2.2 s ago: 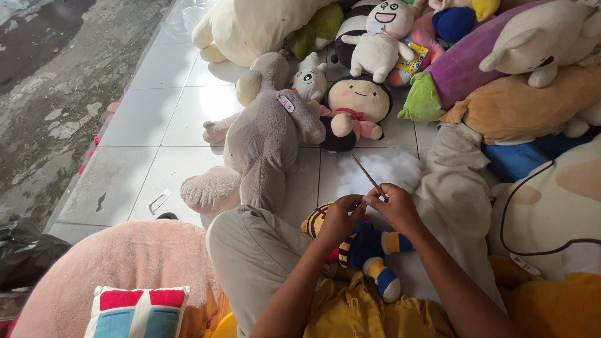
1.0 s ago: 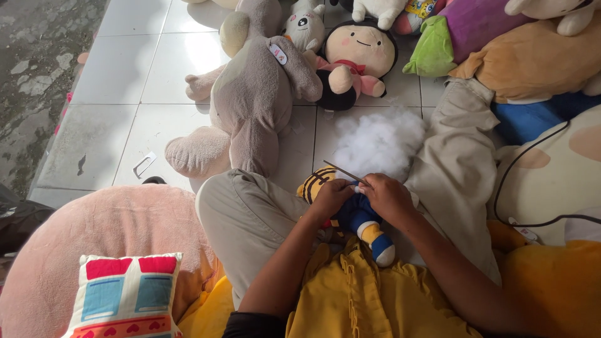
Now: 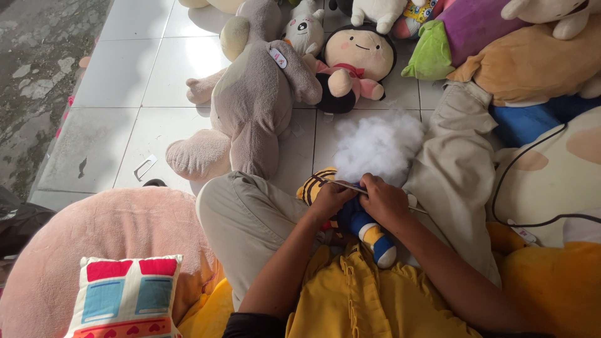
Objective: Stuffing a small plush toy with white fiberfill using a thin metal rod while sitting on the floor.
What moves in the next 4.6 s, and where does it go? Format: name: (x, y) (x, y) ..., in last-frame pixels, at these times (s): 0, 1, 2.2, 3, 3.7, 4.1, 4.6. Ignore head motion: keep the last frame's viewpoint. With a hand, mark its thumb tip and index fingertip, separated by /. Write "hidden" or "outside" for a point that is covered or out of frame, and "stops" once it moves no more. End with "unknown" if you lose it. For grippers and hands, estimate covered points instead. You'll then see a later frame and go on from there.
thin metal rod: (373, 194) (396, 175) (383, 192) (377, 185) (383, 184) (383, 181) (385, 177)
right hand: (363, 194)/(365, 186) (381, 173)/(376, 180) (360, 196)/(359, 193) (360, 188)/(360, 193) (362, 187)/(361, 193) (363, 184)/(364, 192) (367, 181)/(367, 189)

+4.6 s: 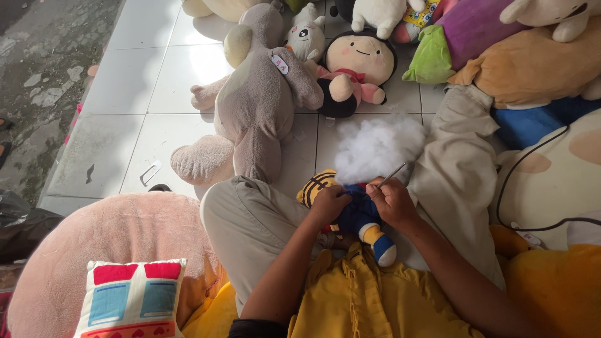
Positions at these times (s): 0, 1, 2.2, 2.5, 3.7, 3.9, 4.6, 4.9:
thin metal rod: (386, 180) (405, 160) (416, 165) (399, 172) (396, 171) (396, 171) (389, 169) (392, 167)
small tuft of white fiberfill: hidden hidden hidden hidden hidden (368, 160) (366, 173) (368, 172)
left hand: (349, 195)/(350, 197) (352, 199)/(350, 195) (377, 167)/(376, 162) (376, 163)/(377, 161) (375, 162)/(372, 160) (376, 153)/(374, 153) (357, 163)/(362, 163) (366, 173)/(364, 171)
right hand: (369, 184)/(369, 192) (399, 168)/(402, 158) (399, 162)/(399, 157) (383, 174)/(384, 161) (384, 174)/(383, 166) (385, 175)/(384, 167) (372, 177)/(375, 169) (377, 174)/(378, 172)

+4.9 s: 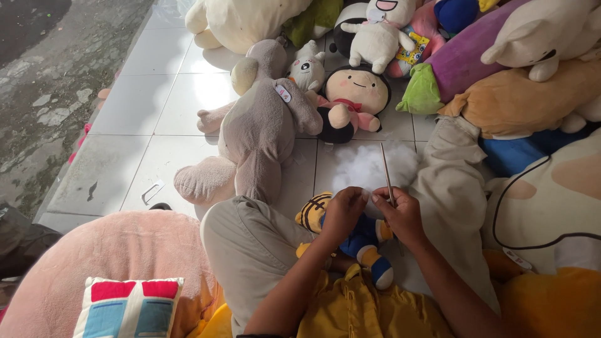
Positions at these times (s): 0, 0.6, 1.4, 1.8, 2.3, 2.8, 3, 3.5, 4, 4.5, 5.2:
thin metal rod: (390, 191) (388, 195) (389, 195) (383, 202) (379, 201) (361, 211) (367, 210) (376, 200) (378, 206) (371, 197) (366, 211)
small tuft of white fiberfill: (367, 195) (368, 201) (368, 200) (363, 207) (366, 208) (357, 204) (358, 204) (360, 207) stops
left hand: (365, 196)/(363, 194) (367, 204)/(368, 198) (369, 199)/(370, 196) (366, 204)/(367, 210) (369, 206)/(369, 212) (357, 198)/(360, 206) (357, 203)/(359, 208) (363, 208)/(366, 214) (365, 212)/(367, 218) (363, 208)/(364, 211) (359, 208)/(361, 213)
right hand: (376, 197)/(376, 195) (371, 202)/(371, 193) (375, 204)/(371, 192) (369, 206)/(365, 200) (372, 203)/(370, 202) (365, 208)/(362, 205) (365, 212)/(359, 198) (363, 206)/(357, 198) (363, 212)/(367, 214) (364, 207)/(365, 205) (363, 210)/(373, 215)

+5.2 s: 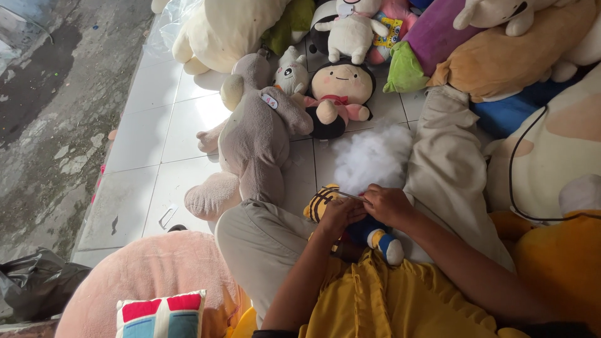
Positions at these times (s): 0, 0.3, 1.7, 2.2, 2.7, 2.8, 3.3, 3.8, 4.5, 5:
thin metal rod: (365, 200) (374, 193) (376, 197) (367, 206) (369, 210) (368, 210) (371, 203) (373, 204) (402, 180) (396, 189)
right hand: (362, 200)/(373, 203) (362, 197)/(367, 199) (366, 199)/(363, 199) (368, 209)/(373, 213) (376, 219)/(376, 220) (376, 220)/(377, 220) (376, 212)/(376, 212) (373, 212)/(380, 216) (390, 179)/(378, 191) (378, 185)/(379, 199)

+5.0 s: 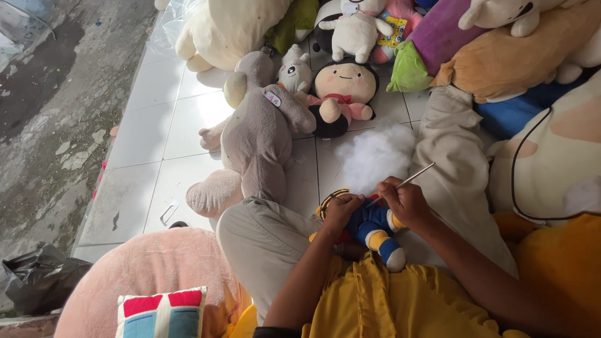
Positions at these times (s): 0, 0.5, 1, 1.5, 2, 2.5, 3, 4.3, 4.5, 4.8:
thin metal rod: (398, 186) (376, 193) (387, 180) (377, 187) (372, 193) (372, 192) (393, 182) (371, 190) (376, 188) (376, 188)
right hand: (381, 182)/(382, 196) (364, 199)/(371, 209) (371, 190)/(373, 189) (366, 196)/(367, 198) (363, 203)/(365, 204) (362, 201)/(365, 205) (383, 186)/(379, 182) (361, 202)/(366, 207) (365, 195)/(367, 200) (365, 195)/(368, 203)

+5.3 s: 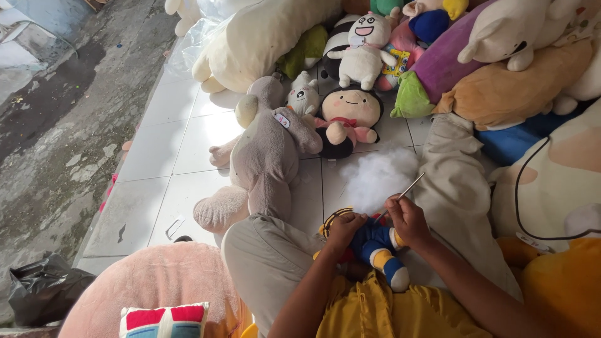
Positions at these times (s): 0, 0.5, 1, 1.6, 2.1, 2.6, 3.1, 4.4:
thin metal rod: (399, 197) (385, 208) (377, 211) (404, 178) (409, 181) (415, 180) (413, 180) (391, 186)
left hand: (365, 215)/(364, 220) (365, 215)/(365, 221) (369, 216)/(368, 222) (368, 217)/(368, 224) (385, 209)/(377, 187) (391, 194)/(390, 193) (393, 194)/(385, 179) (371, 193)/(377, 193)
right hand: (389, 200)/(384, 208) (371, 214)/(371, 221) (369, 217)/(373, 225) (399, 186)/(404, 175) (400, 186)/(398, 185) (403, 181)/(401, 183) (403, 181)/(399, 182) (387, 194)/(389, 188)

